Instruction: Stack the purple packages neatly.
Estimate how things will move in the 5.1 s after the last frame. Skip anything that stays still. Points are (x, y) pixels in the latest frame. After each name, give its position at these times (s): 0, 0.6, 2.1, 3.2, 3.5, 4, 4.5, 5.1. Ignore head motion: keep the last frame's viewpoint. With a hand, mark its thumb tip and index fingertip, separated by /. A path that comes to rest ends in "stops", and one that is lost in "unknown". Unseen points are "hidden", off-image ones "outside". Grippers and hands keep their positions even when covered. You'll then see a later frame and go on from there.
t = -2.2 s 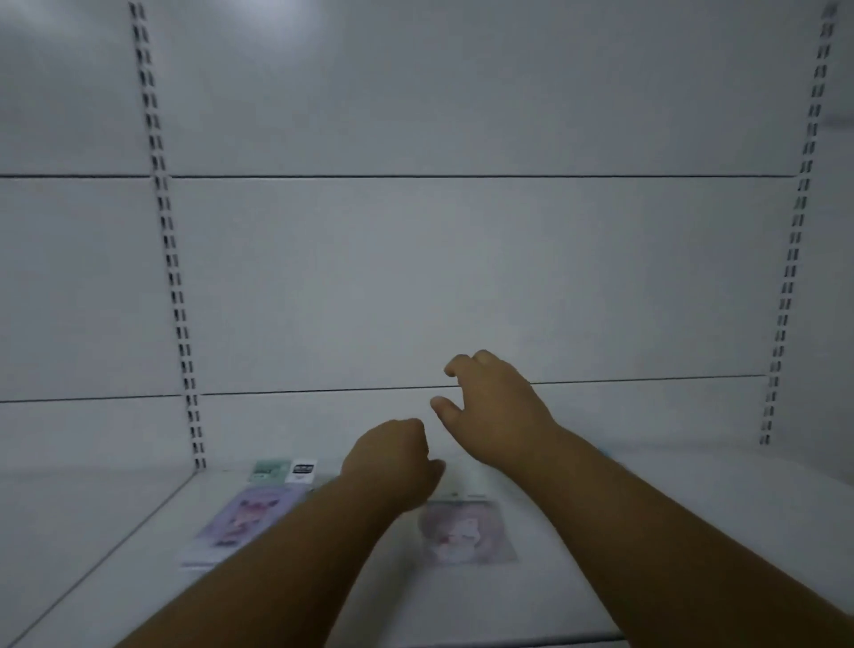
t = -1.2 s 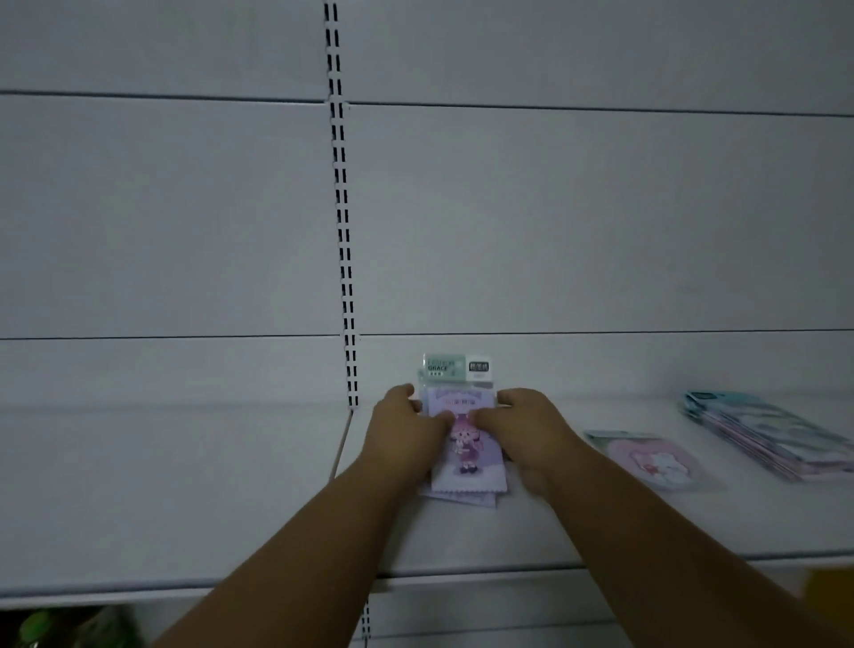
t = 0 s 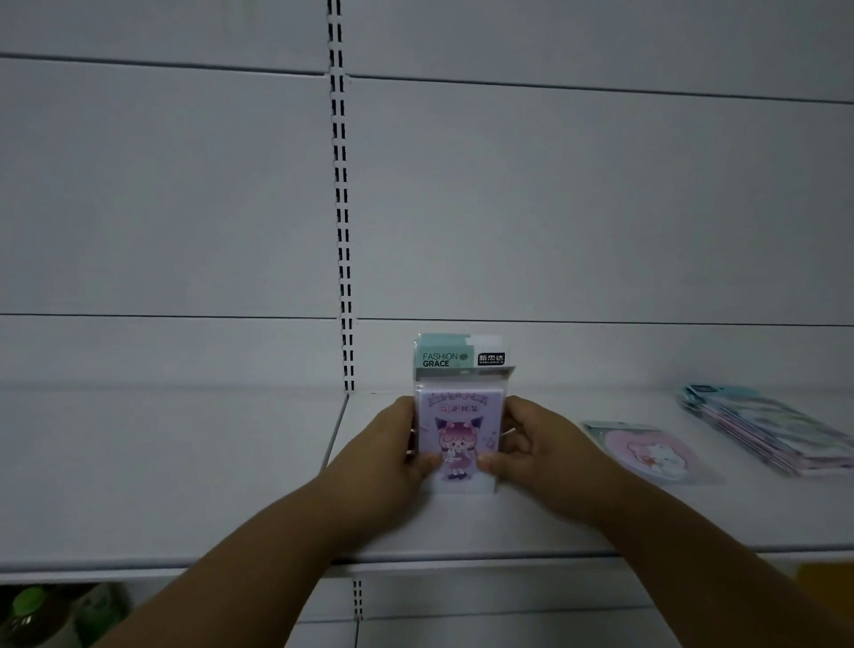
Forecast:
stack of purple packages: (460, 421) (447, 429) (444, 442) stops
left hand: (442, 450)/(445, 406) (432, 421)/(420, 441) (417, 473)/(400, 486) (413, 464)/(395, 476) (415, 468)/(399, 474) (414, 476)/(401, 484) (385, 436)/(387, 452) (407, 415)/(406, 439)
right hand: (474, 461)/(472, 418) (462, 421)/(473, 449) (481, 486)/(495, 493) (481, 468)/(500, 480) (485, 480)/(493, 481) (482, 485)/(492, 485) (507, 422)/(505, 448) (474, 403)/(483, 441)

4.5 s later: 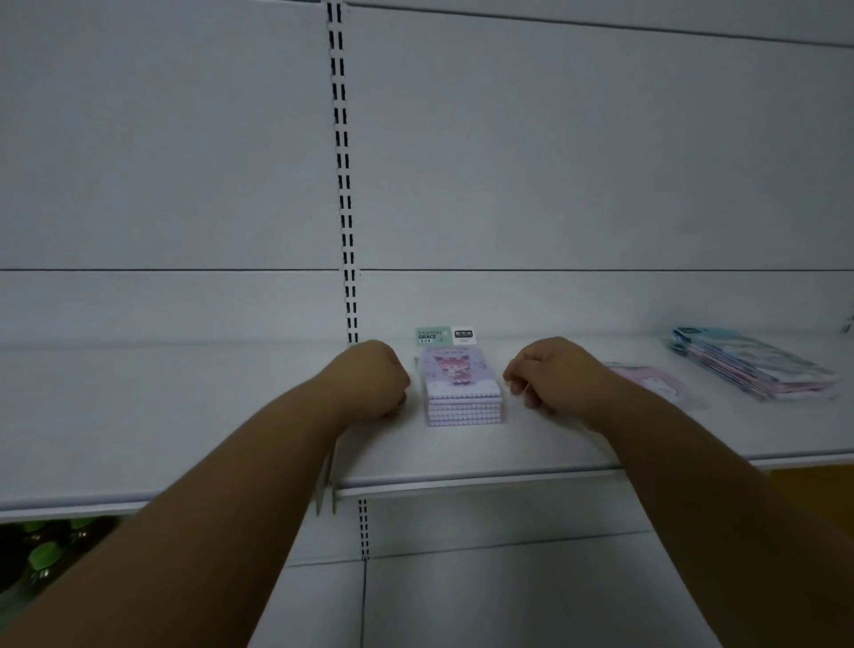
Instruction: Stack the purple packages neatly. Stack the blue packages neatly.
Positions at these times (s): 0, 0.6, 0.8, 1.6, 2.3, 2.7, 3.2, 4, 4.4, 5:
stack of blue packages: (751, 363) (751, 363) (751, 363) (751, 363) (751, 363) (751, 363) (756, 362) (763, 361) (796, 337) (818, 345)
left hand: (399, 377)/(400, 393) (418, 358)/(419, 381) (418, 320)/(412, 351) (439, 349)/(443, 359) (428, 393)/(436, 380) (430, 391)/(437, 376) (629, 370)/(625, 359) (785, 361)/(744, 344) (806, 350)/(787, 326) (841, 358)/(832, 335)
right hand: (514, 362)/(512, 386) (482, 346)/(490, 382) (497, 320)/(482, 355) (487, 347)/(465, 369) (500, 397)/(505, 398) (503, 394)/(512, 393) (695, 306)/(700, 303) (771, 355)/(768, 342) (811, 327)/(801, 316) (845, 344)/(818, 328)

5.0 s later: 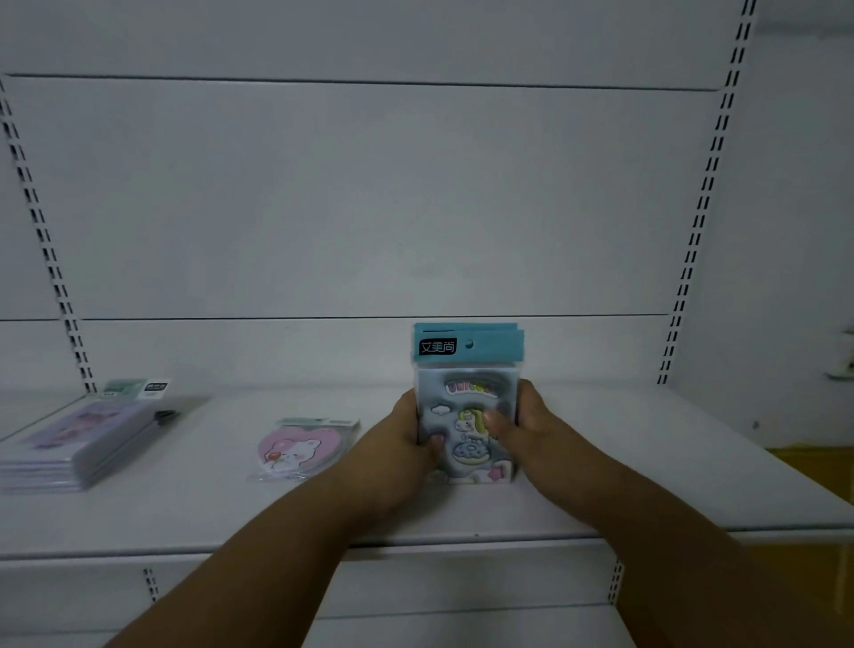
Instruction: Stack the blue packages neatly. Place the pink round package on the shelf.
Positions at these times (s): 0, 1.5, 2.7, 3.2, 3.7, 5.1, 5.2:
stack of blue packages: (468, 406) (464, 434) (462, 434) (463, 432) (463, 433) (421, 434) (421, 434)
left hand: (459, 424)/(463, 395) (429, 460)/(408, 465) (431, 445)/(409, 463) (432, 447)/(408, 463) (431, 445)/(408, 461) (250, 457)/(230, 464) (245, 450)/(241, 434)
right hand: (484, 406)/(480, 386) (498, 476)/(522, 479) (506, 454)/(517, 466) (508, 452)/(519, 465) (508, 450)/(522, 465) (317, 451)/(332, 487) (317, 450)/(337, 475)

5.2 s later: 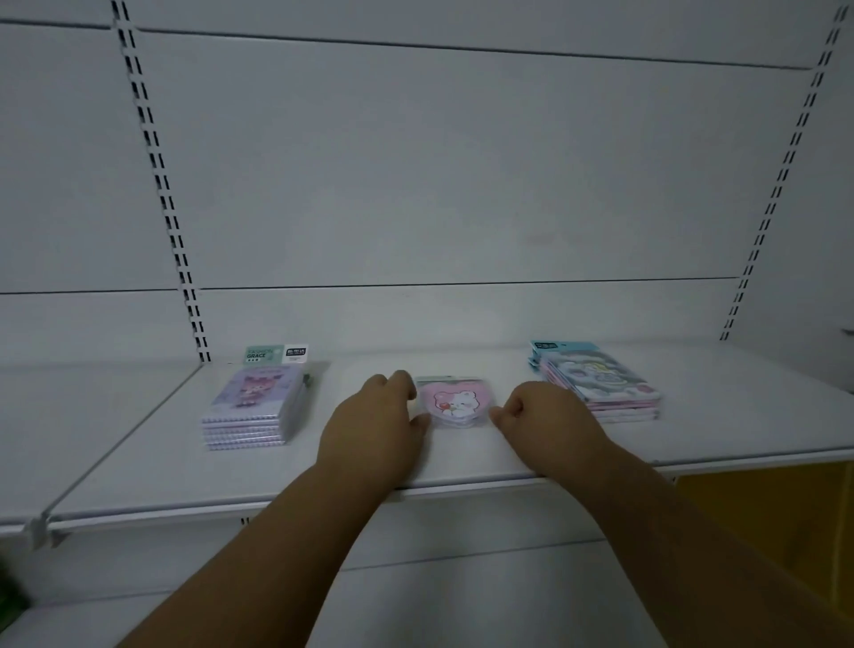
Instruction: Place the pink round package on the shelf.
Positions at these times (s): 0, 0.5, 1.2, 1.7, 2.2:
pink heart-shaped package: (455, 401) (453, 401) (422, 404) (431, 404) (429, 405)
left hand: (430, 402)/(414, 390) (423, 408)/(405, 415) (393, 416)/(387, 396) (396, 409)/(398, 404) (396, 413)/(398, 403)
right hand: (492, 400)/(514, 421) (493, 405)/(517, 430) (459, 416)/(458, 400) (475, 414)/(467, 407) (479, 415)/(469, 408)

